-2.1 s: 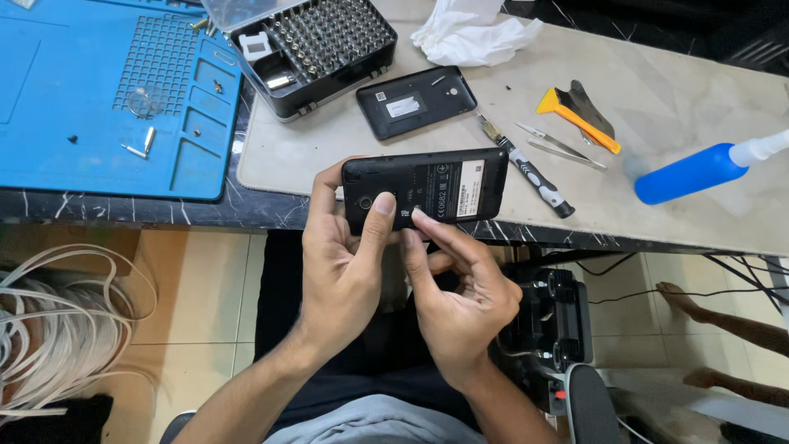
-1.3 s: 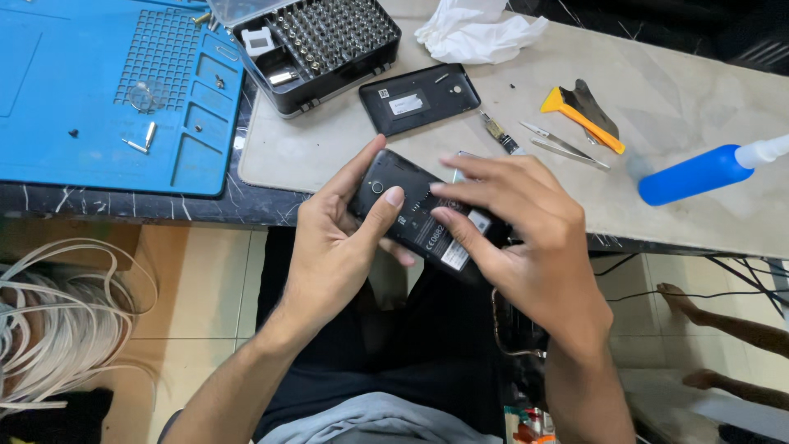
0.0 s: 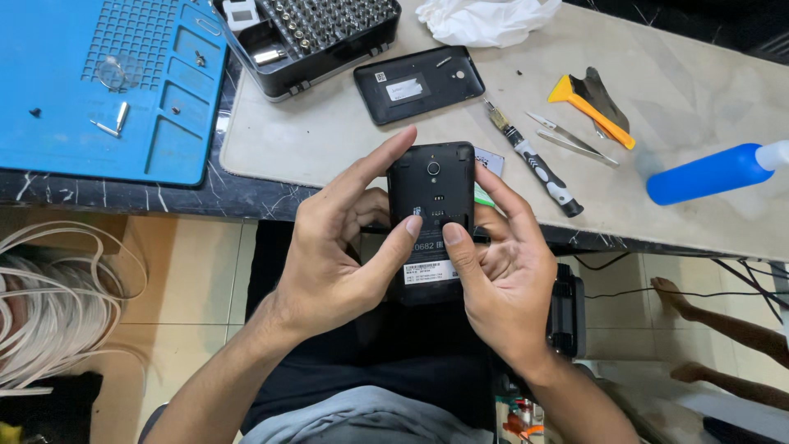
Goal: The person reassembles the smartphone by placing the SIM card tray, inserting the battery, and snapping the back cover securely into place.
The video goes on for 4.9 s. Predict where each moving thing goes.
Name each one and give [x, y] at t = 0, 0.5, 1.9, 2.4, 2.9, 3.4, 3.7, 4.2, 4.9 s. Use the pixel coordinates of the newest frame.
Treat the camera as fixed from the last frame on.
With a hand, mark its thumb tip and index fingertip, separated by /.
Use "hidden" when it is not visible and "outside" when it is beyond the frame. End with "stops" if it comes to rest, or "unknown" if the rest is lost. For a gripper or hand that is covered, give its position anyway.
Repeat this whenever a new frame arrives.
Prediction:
black smartphone: [432, 222] [432, 218] [426, 232] [428, 235] [427, 240] stops
left hand: [415, 217]/[406, 129] [419, 211]/[406, 135] [408, 229]/[420, 170] [408, 232]/[418, 180] [400, 234]/[416, 189] [399, 237]/[404, 198] [400, 232]/[405, 193] [405, 230]/[398, 158] [405, 233]/[407, 152]
right hand: [448, 231]/[477, 168] [447, 232]/[484, 173] [438, 239]/[461, 175] [441, 241]/[463, 180] [440, 246]/[460, 182] [431, 251]/[448, 188] [434, 245]/[451, 183] [441, 250]/[462, 184] [436, 245]/[455, 182]

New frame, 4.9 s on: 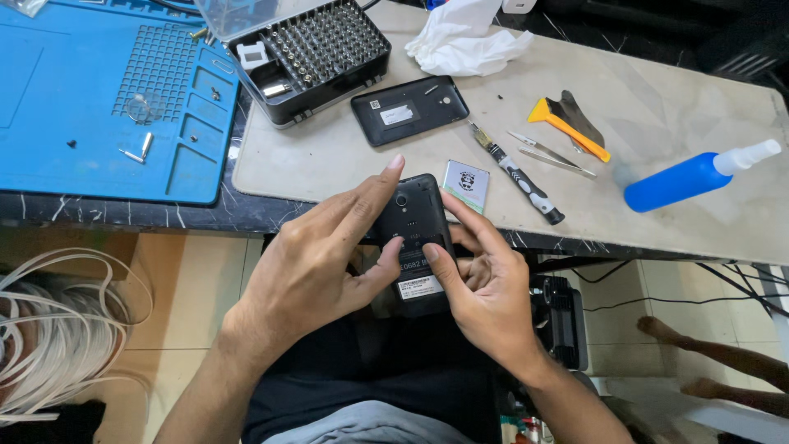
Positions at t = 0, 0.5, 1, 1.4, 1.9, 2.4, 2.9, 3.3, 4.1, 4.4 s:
black smartphone: [414, 245] [431, 219] [394, 203] [385, 212] [383, 198] [393, 201] [397, 202] [396, 202] [408, 203] [418, 208]
white and green phone battery: [465, 187] [465, 187] [465, 187] [462, 188] [481, 171] [399, 253] [399, 247] [398, 235] [412, 228] [420, 237]
left hand: [398, 238]/[397, 165] [401, 217]/[431, 180] [382, 198]/[405, 173] [375, 189]/[390, 193] [362, 180]/[397, 160] [363, 193]/[412, 169] [360, 195]/[416, 169] [394, 216]/[412, 165] [420, 243]/[426, 175] [424, 248]/[433, 189]
right hand: [428, 250]/[443, 193] [446, 222]/[467, 166] [453, 213]/[475, 149] [449, 212]/[461, 158] [489, 203]/[493, 145] [392, 279]/[415, 273] [391, 278]/[439, 281] [402, 264]/[440, 283] [417, 258]/[441, 174] [420, 263]/[436, 209]

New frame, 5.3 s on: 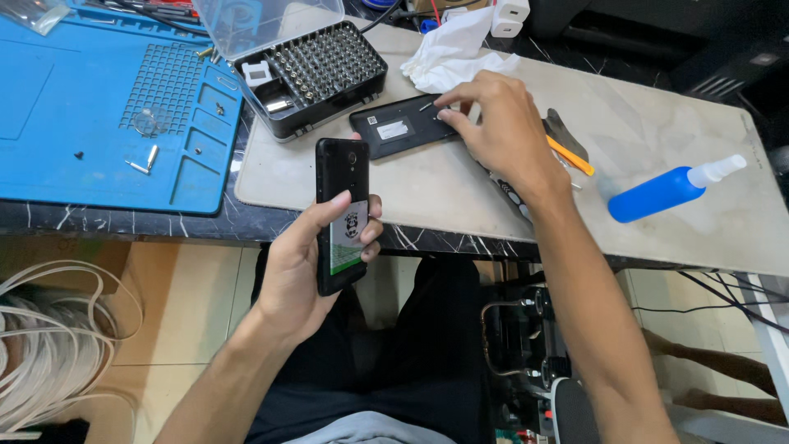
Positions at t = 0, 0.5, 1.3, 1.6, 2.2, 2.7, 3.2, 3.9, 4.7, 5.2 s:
black smartphone: [341, 215] [355, 215] [437, 195] stops
white and green phone battery: [348, 236] [359, 239] [424, 196] stops
small silver strip: [425, 107] [422, 107] [483, 121] [482, 129] hidden hidden hidden hidden hidden hidden
black and silver screwdriver: [509, 191] [509, 191] [509, 191] [509, 191] [509, 191] [509, 191] [509, 191] [509, 191] [518, 158] [531, 162]
left hand: [344, 198]/[368, 179] [383, 219]/[382, 186] [454, 200]/[443, 161] [434, 154]/[433, 137] [401, 150]/[402, 150] [413, 144]/[418, 142] [413, 145]/[421, 150] [411, 149]/[427, 146] [409, 149]/[419, 155] [410, 152]/[418, 156]
right hand: [443, 114]/[437, 106] [431, 102]/[434, 104] [469, 116]/[469, 121] [467, 126]/[468, 131] [449, 139]/[449, 139] [440, 140]/[439, 145] [444, 151]/[440, 148] [450, 142]/[444, 136] [494, 138]/[492, 128] [431, 153]/[434, 151]

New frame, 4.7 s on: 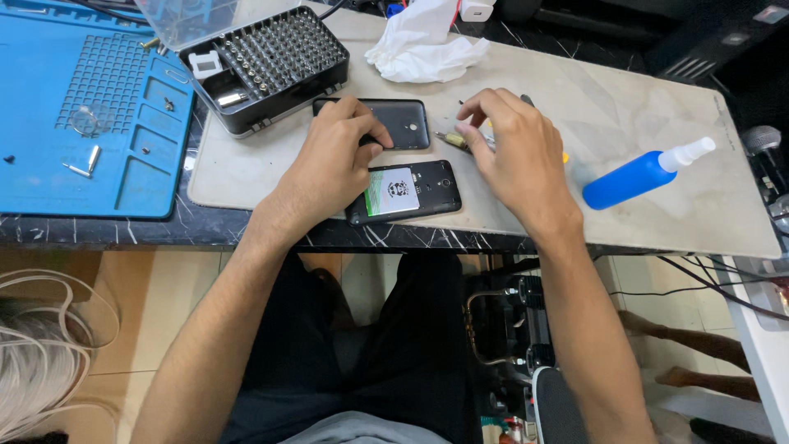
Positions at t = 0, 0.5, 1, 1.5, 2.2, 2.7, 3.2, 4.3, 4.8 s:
black smartphone: [402, 192] [402, 192] [402, 192] [402, 192] [402, 192] [402, 192] [402, 192] [335, 181] [435, 156]
white and green phone battery: [391, 191] [391, 191] [391, 191] [391, 191] hidden hidden hidden [322, 191] hidden
black phone back cover: [371, 125] [369, 124] [369, 125] [374, 116] [441, 155] [467, 178] [451, 171] [481, 164] [461, 173]
black and silver screwdriver: [488, 150] [502, 156] [515, 161] [527, 166] stops
left hand: [377, 145]/[387, 151] [378, 147]/[387, 151] [381, 143]/[378, 150] [369, 141]/[380, 145] [427, 193]/[429, 191] [454, 207]/[455, 220] [444, 203]/[447, 209] [349, 224]/[334, 175] [417, 172]/[430, 91]
right hand: [464, 131]/[460, 120] [399, 148]/[402, 146] [402, 152]/[406, 142] [441, 135]/[463, 90] [481, 214]/[505, 106] [484, 244]/[520, 125] [507, 193]/[494, 168] [524, 175]/[508, 174] [500, 181]/[486, 174]

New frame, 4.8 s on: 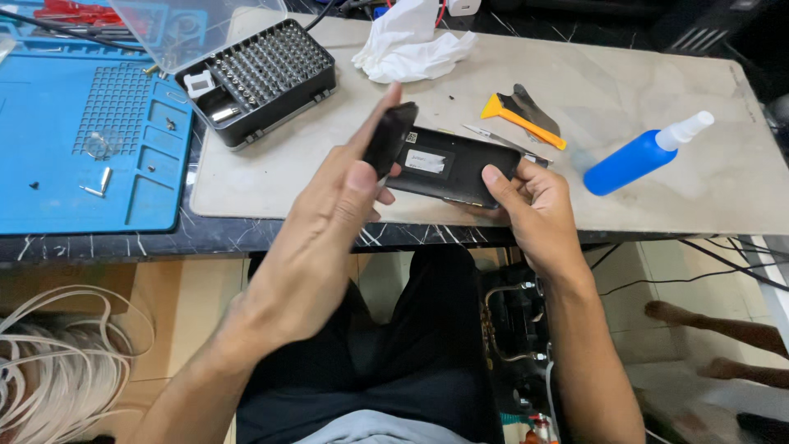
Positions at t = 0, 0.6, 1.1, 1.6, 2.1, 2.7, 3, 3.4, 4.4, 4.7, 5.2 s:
black smartphone: [382, 150] [427, 166] [426, 168] [436, 169] [428, 166] [418, 161] stops
black phone back cover: [448, 166] [444, 172] [441, 172] [438, 168] [438, 167] [438, 160] [437, 159] [439, 159] [434, 157] stops
left hand: [363, 167]/[388, 88] [425, 197]/[460, 145] [427, 201]/[460, 146] [438, 208]/[467, 151] [434, 205]/[461, 132] [439, 200]/[437, 124] [440, 193]/[438, 124] [438, 187]/[440, 130] stops
right hand: [488, 172]/[476, 166] [483, 172]/[465, 166] [491, 181]/[460, 161] [493, 186]/[458, 168] [494, 185]/[459, 164] [488, 185]/[500, 174] [463, 203]/[478, 191] [465, 201]/[471, 188] [468, 194]/[465, 188] [475, 193]/[480, 189] [483, 186]/[475, 174]

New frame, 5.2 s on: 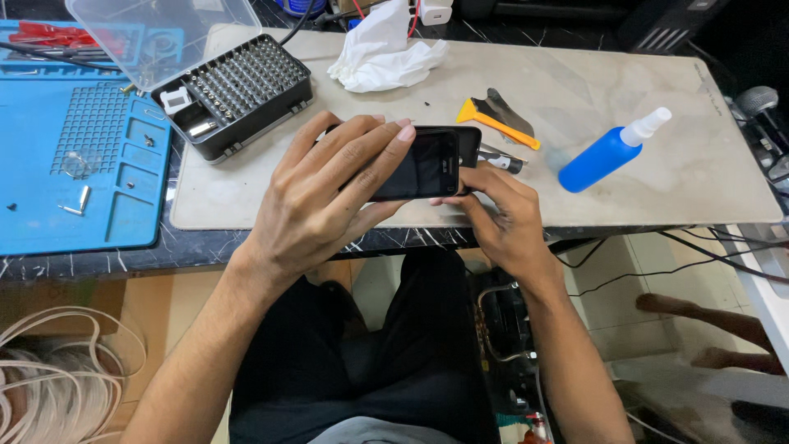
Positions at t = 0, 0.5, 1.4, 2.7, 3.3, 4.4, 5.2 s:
black smartphone: [392, 165] [395, 164] [392, 160] [321, 157] [312, 171] [298, 170] [298, 170]
black phone back cover: [411, 158] [415, 158] [417, 152] [398, 150] [423, 133] [390, 150] [382, 173]
left hand: [413, 191]/[406, 135] [411, 187]/[406, 131] [411, 186]/[400, 123] [352, 195]/[319, 102] [340, 201]/[318, 124] [369, 183]/[398, 189] [398, 207]/[400, 206]
right hand: [459, 189]/[451, 178] [459, 190]/[467, 192] [463, 183]/[472, 187] [433, 188]/[431, 172] [463, 176]/[465, 160] [436, 199]/[435, 190] [428, 201]/[430, 187]

